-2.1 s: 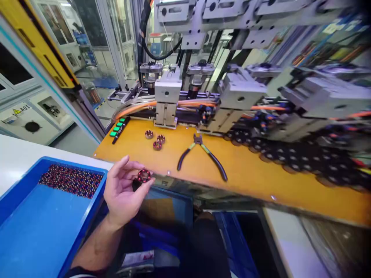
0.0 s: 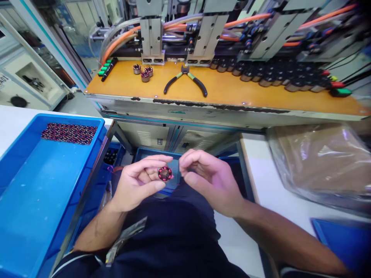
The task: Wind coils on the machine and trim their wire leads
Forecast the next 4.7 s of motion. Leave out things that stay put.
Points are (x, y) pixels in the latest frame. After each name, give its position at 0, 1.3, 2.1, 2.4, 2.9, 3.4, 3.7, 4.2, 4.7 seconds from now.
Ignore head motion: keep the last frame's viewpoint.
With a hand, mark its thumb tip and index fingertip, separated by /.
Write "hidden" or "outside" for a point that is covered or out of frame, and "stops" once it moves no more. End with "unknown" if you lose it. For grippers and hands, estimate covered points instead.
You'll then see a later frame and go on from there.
red wire-wound stator coil: (165, 174) (177, 194) (177, 195) (175, 192) (174, 193) (172, 193) (174, 198) (176, 192) (178, 184)
left hand: (168, 188)/(167, 168) (179, 208)/(184, 187) (177, 211)/(180, 184) (174, 208)/(179, 182) (179, 216)/(181, 186) (173, 210)/(178, 184) (174, 215)/(180, 190) (179, 211)/(183, 184) (179, 200)/(181, 176)
right hand: (178, 175)/(183, 175) (172, 174)/(182, 180) (184, 187)/(189, 198) (186, 186)/(190, 197) (184, 191)/(187, 200) (190, 197)/(186, 190) (187, 201)/(184, 200) (189, 194)/(185, 197) (189, 186)/(188, 190)

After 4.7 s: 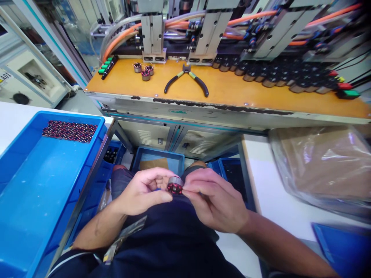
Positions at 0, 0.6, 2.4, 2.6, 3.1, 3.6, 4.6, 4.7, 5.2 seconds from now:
red wire-wound stator coil: (175, 185) (173, 191) (168, 198) (161, 181) (167, 196) (167, 186) (176, 173) (175, 173) (168, 178)
left hand: (175, 201)/(179, 177) (165, 220)/(154, 202) (156, 198)/(174, 189) (157, 201)/(161, 180) (164, 190)/(179, 191) (173, 203)/(158, 175) (153, 175)/(146, 157) (157, 177)/(151, 159) (170, 188)/(174, 172)
right hand: (186, 187)/(185, 192) (186, 188)/(182, 192) (179, 194)/(178, 193) (175, 185)/(175, 185) (179, 197)/(176, 203) (183, 182)/(181, 188) (177, 172)/(176, 167) (178, 171)/(176, 167) (185, 184)/(176, 182)

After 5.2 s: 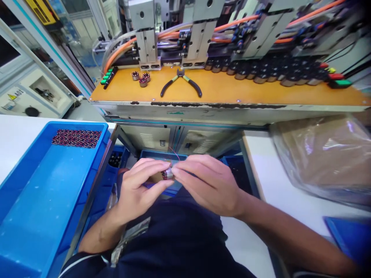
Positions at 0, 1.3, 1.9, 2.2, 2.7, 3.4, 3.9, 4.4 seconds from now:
red wire-wound stator coil: (168, 173) (150, 174) (122, 171) (130, 170) (142, 171) (143, 172) (144, 173) (148, 179)
wire cutters with black and green handles: (181, 78) (181, 78) (187, 89) (203, 114) (174, 200) (169, 196) (172, 193) (177, 198)
left hand: (170, 183)/(172, 167) (153, 182)/(156, 176) (130, 177)/(127, 170) (134, 177)/(133, 171) (144, 179)/(144, 172) (145, 181)/(145, 173) (145, 182)/(146, 175) (149, 189)/(130, 182)
right hand: (183, 177)/(174, 176) (164, 123)/(169, 121) (184, 104)/(190, 90) (199, 133)/(192, 114) (184, 220)/(163, 186) (178, 215)/(157, 187) (178, 210)/(164, 201) (190, 218)/(169, 185)

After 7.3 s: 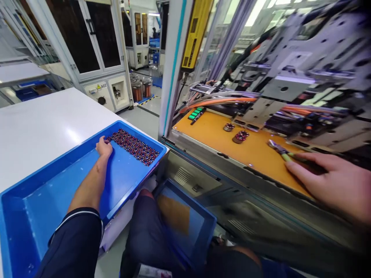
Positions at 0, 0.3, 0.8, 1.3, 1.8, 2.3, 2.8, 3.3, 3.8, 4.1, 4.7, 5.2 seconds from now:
copper wire-wound stator coil: (229, 127) (229, 127) (227, 120) (233, 217) outside outside outside outside outside outside outside outside
wire cutters with black and green handles: hidden (290, 152) (302, 153) (322, 167) stops
left hand: (111, 139)/(106, 137) (151, 126)/(147, 116) (241, 110)/(232, 106) (251, 240)/(243, 196) outside outside outside outside outside outside outside outside

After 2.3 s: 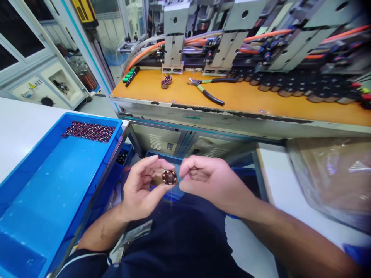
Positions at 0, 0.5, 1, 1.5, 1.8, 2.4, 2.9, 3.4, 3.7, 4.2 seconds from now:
copper wire-wound stator coil: (169, 177) (178, 180) (182, 187) (181, 186) (183, 192) (177, 190) (183, 193) (186, 202) (184, 200) (182, 203)
left hand: (172, 187)/(158, 157) (176, 191)/(170, 160) (188, 202)/(192, 179) (188, 200)/(189, 179) (188, 208)/(191, 183) (184, 210)/(182, 181) (189, 213)/(189, 186) (193, 238)/(193, 192) (193, 240)/(195, 191) (183, 231)/(187, 198)
right hand: (175, 187)/(182, 183) (187, 179)/(193, 188) (190, 181)/(197, 190) (188, 190)/(197, 197) (199, 195)/(202, 194) (183, 177)/(194, 185) (190, 186)/(195, 199) (198, 197)/(209, 212) (195, 197)/(205, 214) (206, 205)/(197, 201)

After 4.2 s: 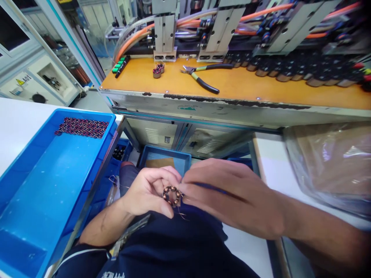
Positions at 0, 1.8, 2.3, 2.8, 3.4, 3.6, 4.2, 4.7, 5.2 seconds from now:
copper wire-wound stator coil: (172, 196) hidden hidden (162, 180) (170, 172) (177, 178) (172, 173) (169, 169) (181, 160)
left hand: (171, 224)/(177, 191) (177, 202)/(182, 188) (170, 183)/(179, 169) (160, 212)/(156, 185) (169, 192)/(162, 177) (155, 190)/(155, 175) (177, 190)/(155, 182) (171, 183)/(161, 171) (159, 161)/(151, 145)

